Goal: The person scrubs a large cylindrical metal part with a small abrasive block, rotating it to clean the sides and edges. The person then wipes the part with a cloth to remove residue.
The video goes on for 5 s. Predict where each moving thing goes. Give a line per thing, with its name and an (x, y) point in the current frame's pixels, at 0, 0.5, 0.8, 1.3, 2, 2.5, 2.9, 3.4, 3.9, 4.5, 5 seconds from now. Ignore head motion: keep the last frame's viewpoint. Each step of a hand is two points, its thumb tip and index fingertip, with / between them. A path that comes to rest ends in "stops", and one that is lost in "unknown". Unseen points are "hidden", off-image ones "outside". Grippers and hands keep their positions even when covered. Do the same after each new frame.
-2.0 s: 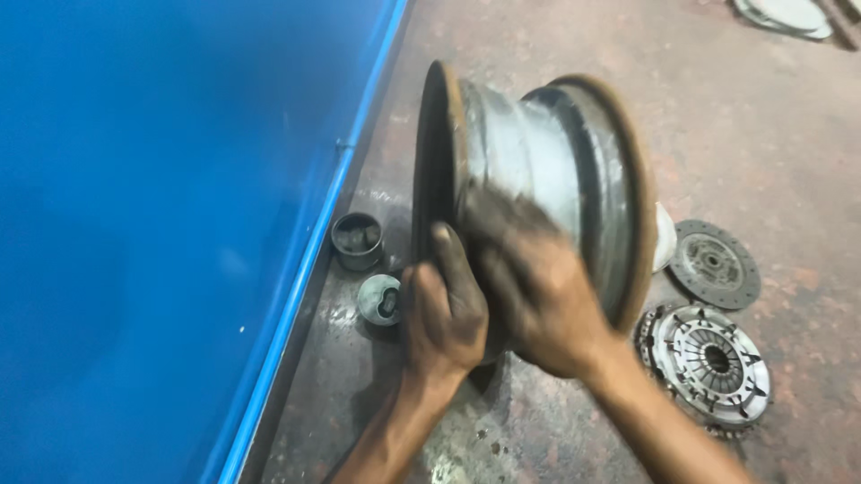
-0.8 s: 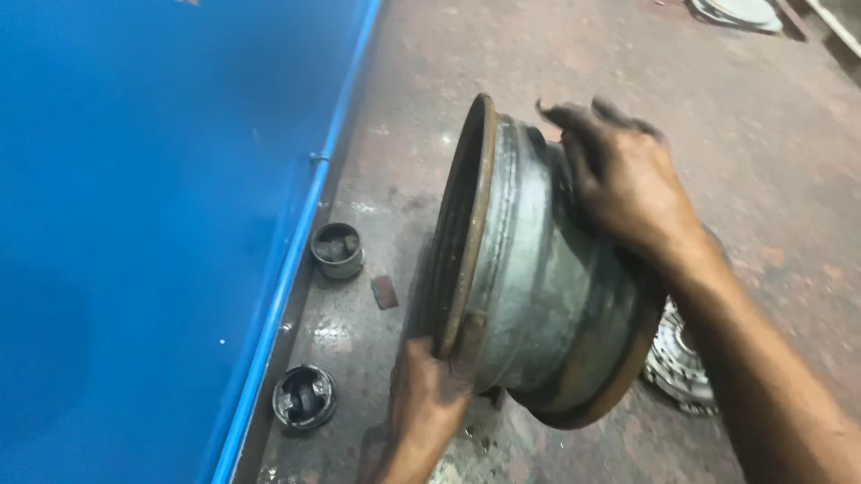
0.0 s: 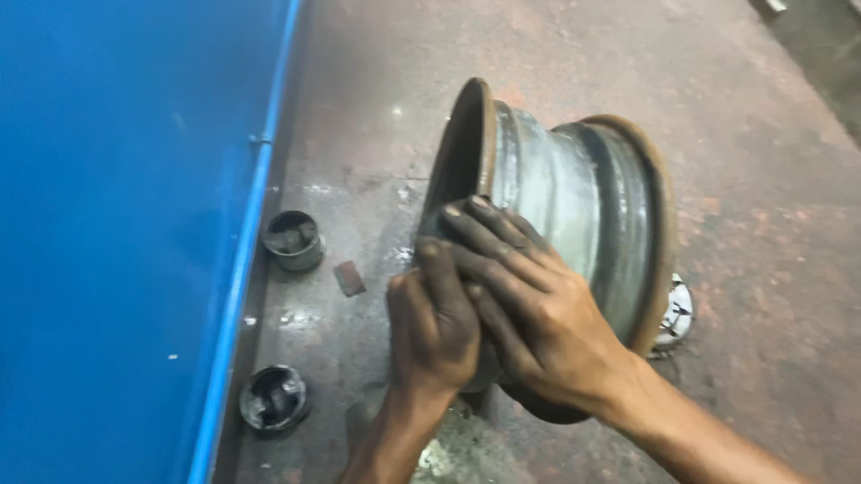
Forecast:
rusty steel wheel rim: (545, 249) (551, 254) (540, 240) (529, 242) (538, 249) (522, 256) (526, 230) (521, 230) (528, 220) (518, 225) (528, 233)
small dark abrasive block: (451, 218) (486, 124) (490, 73) (449, 206) (436, 84) (427, 213) (473, 135) (419, 86) (432, 139) (450, 77) (448, 105)
left hand: (433, 239)/(457, 311) (456, 280)/(471, 316) (473, 311)/(476, 339) (471, 301)/(486, 343) (498, 322)/(467, 323) (465, 226)/(477, 283) (503, 234)/(466, 225) (487, 293)/(469, 299) (488, 257)/(474, 280) (484, 254)/(477, 287) (455, 271)/(463, 301)
right hand: (483, 218)/(462, 178) (511, 192)/(494, 146) (504, 106)/(489, 82) (484, 238)/(454, 189) (462, 103)/(445, 87) (461, 217)/(438, 180) (484, 170)/(471, 127) (477, 211)/(440, 172) (468, 191)/(438, 164) (467, 122)/(457, 91) (454, 160)/(448, 130)

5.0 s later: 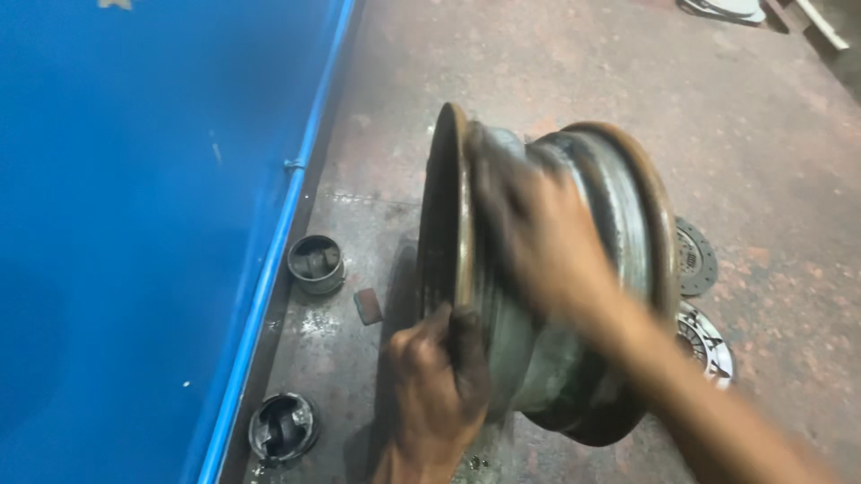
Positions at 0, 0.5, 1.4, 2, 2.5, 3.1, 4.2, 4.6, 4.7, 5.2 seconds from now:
rusty steel wheel rim: (546, 272) (534, 259) (533, 298) (535, 298) (525, 247) (529, 261) (517, 267) (519, 263) (525, 277) (529, 279)
small dark abrasive block: (479, 138) (453, 71) (440, 128) (461, 234) (461, 264) (446, 134) (468, 264) (469, 249) (467, 185) (448, 101)
left hand: (469, 302)/(473, 331) (448, 416)/(417, 408) (470, 374)/(448, 356) (480, 385)/(470, 408) (448, 351)/(459, 350) (450, 305)/(423, 272) (446, 303)/(437, 268) (441, 286)/(440, 224) (439, 290)/(439, 227) (452, 282)/(446, 223)
right hand: (479, 192)/(476, 162) (463, 98)/(454, 77) (463, 161)/(462, 185) (471, 223)/(456, 186) (462, 288)/(445, 220) (469, 222)/(448, 161) (478, 268)/(453, 215) (483, 265)/(461, 208) (473, 203)/(454, 156) (453, 120)/(439, 114)

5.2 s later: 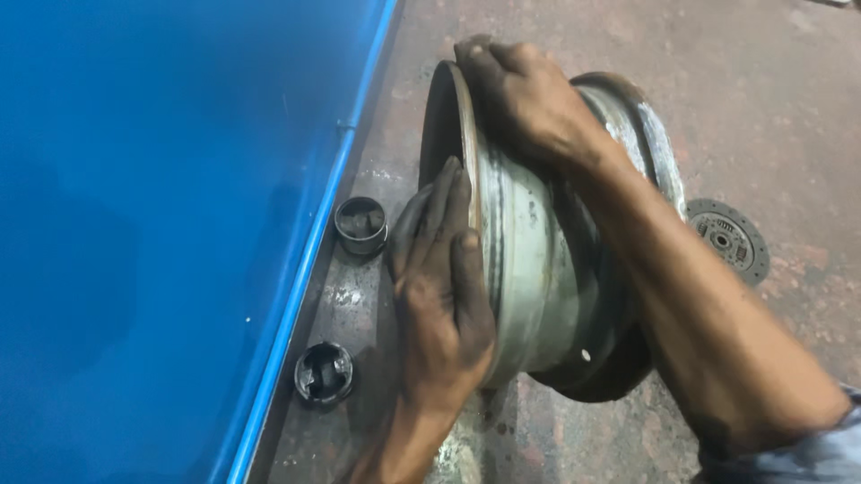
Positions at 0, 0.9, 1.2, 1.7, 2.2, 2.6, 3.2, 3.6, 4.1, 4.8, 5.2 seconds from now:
rusty steel wheel rim: (549, 231) (536, 200) (533, 217) (540, 213) (542, 211) (543, 232) (546, 226) (537, 228) (513, 242) (547, 229) (559, 232)
small dark abrasive block: (472, 48) (487, 84) (469, 68) (472, 87) (506, 186) (491, 110) (487, 178) (474, 77) (446, 62) (486, 107) (493, 141)
left hand: (467, 232)/(465, 175) (475, 295)/(473, 303) (475, 248)/(483, 260) (481, 239)/(461, 200) (475, 245)/(453, 181) (457, 270)/(431, 204) (442, 215)/(440, 163) (433, 231)/(435, 172) (411, 323)/(402, 284) (450, 261)/(458, 281) (454, 258)/(447, 212)
right hand: (475, 68)/(463, 65) (494, 146)/(476, 115) (479, 113)/(465, 81) (486, 126)/(467, 102) (504, 218)/(475, 168) (469, 144)/(456, 128) (470, 201)/(461, 140) (473, 87)/(467, 117) (438, 44)/(436, 79) (476, 156)/(458, 132) (474, 203)/(454, 168)

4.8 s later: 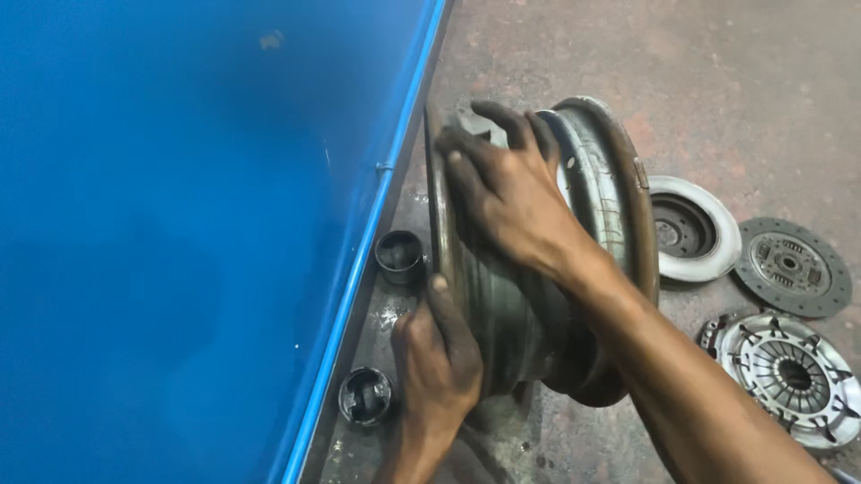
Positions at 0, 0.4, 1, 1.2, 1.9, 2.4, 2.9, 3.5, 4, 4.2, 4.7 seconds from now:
rusty steel wheel rim: (541, 250) (539, 254) (520, 249) (514, 245) (522, 243) (527, 238) (527, 235) (518, 224) (518, 215) (525, 233) (517, 223)
small dark abrasive block: (468, 140) (472, 172) (563, 126) (547, 120) (547, 106) (479, 152) (495, 101) (486, 209) (490, 205) (470, 127) (485, 217)
left hand: (445, 283)/(458, 302) (436, 282)/(433, 240) (474, 201)/(428, 146) (469, 145)/(421, 105) (460, 203)/(437, 146) (447, 344)/(425, 306) (471, 316)/(474, 340) (436, 244)/(426, 180) (440, 224)/(433, 164) (439, 217)/(429, 156) (435, 209)/(426, 153)
right hand: (459, 186)/(448, 164) (455, 230)/(441, 198) (557, 153)/(549, 123) (552, 154)/(539, 120) (557, 133)/(543, 103) (490, 193)/(475, 155) (501, 113)/(497, 95) (471, 261)/(455, 211) (474, 246)/(456, 202) (473, 186)/(455, 149) (469, 255)/(449, 210)

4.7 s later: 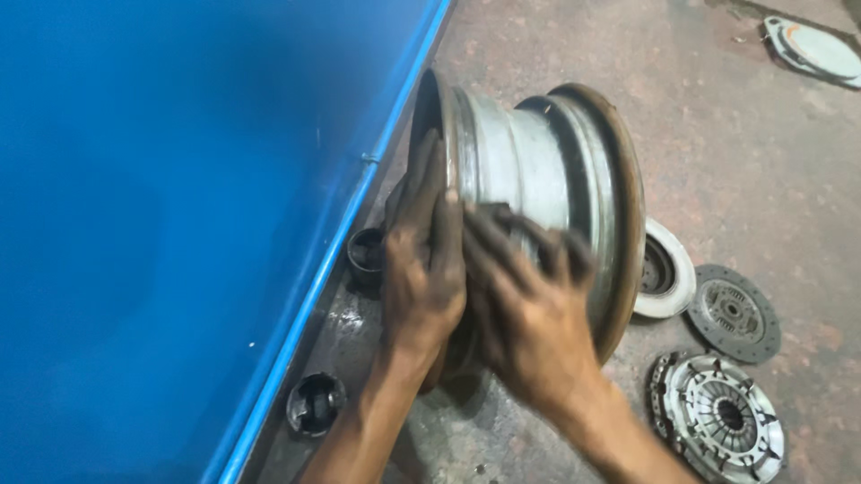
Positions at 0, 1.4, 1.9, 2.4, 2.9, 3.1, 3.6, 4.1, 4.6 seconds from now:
rusty steel wheel rim: (525, 226) (526, 254) (523, 239) (521, 240) (534, 249) (539, 255) (540, 230) (536, 254) (534, 250)
small dark abrasive block: (491, 218) (480, 152) (488, 259) (461, 98) (495, 267) (492, 119) (495, 66) (496, 237) (498, 204)
left hand: (451, 200)/(447, 148) (447, 310)/(436, 252) (443, 274)/(437, 222) (456, 351)/(452, 351) (447, 255)/(483, 245) (458, 213)/(477, 184) (456, 330)/(453, 302) (462, 242)/(473, 272) (454, 158)/(451, 122)
right hand: (471, 252)/(457, 206) (472, 165)/(469, 144) (471, 298)/(465, 253) (465, 96)/(459, 96) (461, 312)/(462, 260) (488, 179)/(481, 142) (493, 68)/(495, 68) (477, 280)/(470, 228) (485, 243)/(477, 201)

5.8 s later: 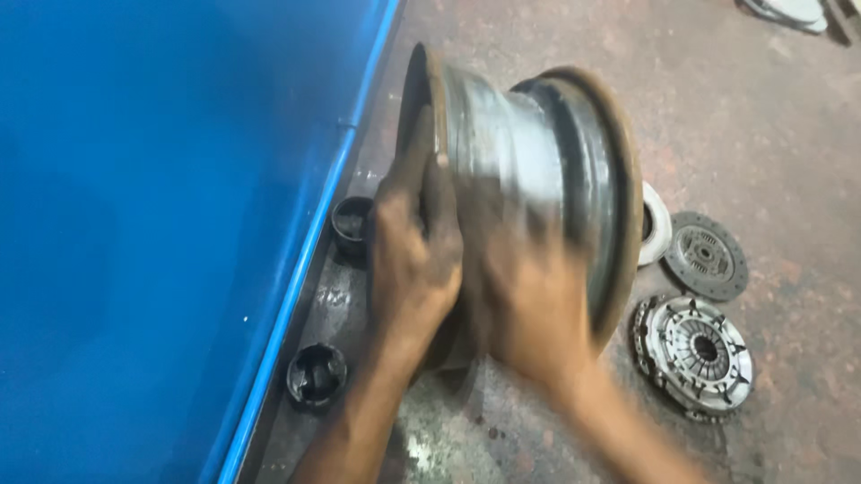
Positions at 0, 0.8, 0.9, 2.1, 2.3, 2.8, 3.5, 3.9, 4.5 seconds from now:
rusty steel wheel rim: (519, 208) (515, 222) (512, 232) (523, 216) (533, 221) (540, 216) (526, 226) (508, 205) (494, 205)
small dark abrasive block: (480, 195) (533, 243) (526, 130) (550, 242) (580, 141) (593, 206) (608, 148) (582, 134) (554, 208)
left hand: (443, 167)/(440, 116) (439, 218)/(445, 236) (439, 220)/(442, 239) (459, 161)/(453, 149) (471, 166)/(454, 121) (477, 150)/(456, 107) (448, 214)/(425, 171) (425, 250)/(431, 271) (418, 191)/(412, 230)
right hand: (468, 218)/(459, 166) (511, 271)/(519, 223) (496, 168)/(507, 124) (494, 302)/(544, 217) (553, 217)/(573, 156) (588, 256)/(580, 198) (580, 176)/(600, 152) (566, 168)/(562, 131) (547, 227)/(551, 165)

